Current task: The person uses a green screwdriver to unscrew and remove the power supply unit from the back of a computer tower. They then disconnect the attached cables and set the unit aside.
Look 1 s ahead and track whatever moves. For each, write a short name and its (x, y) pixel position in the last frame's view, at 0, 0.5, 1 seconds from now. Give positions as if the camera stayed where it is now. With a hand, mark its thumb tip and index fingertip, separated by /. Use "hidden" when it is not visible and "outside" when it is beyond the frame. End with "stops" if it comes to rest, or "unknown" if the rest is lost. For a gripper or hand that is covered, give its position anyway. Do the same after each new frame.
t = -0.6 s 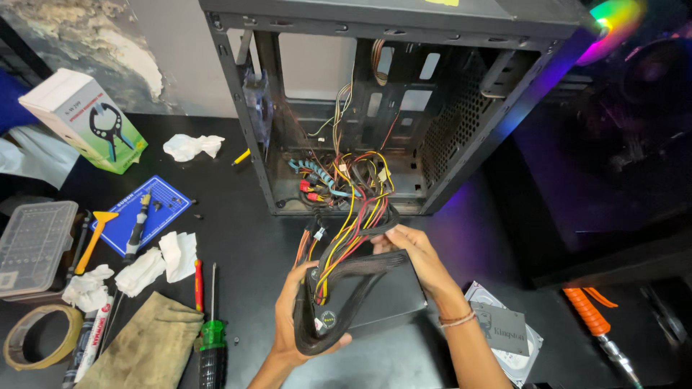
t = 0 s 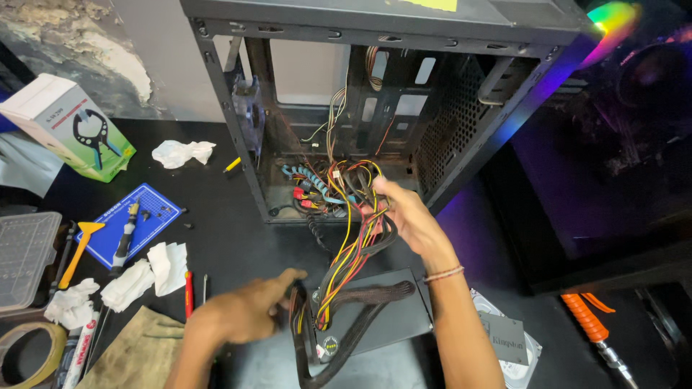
bundle of multicolored power cables: (360, 221) (385, 214) (408, 210)
left hand: (268, 327)/(307, 285) (377, 179)/(365, 194) (363, 187)/(373, 183)
right hand: (376, 190)/(369, 196) (392, 198)/(386, 202) (380, 178)/(391, 191)

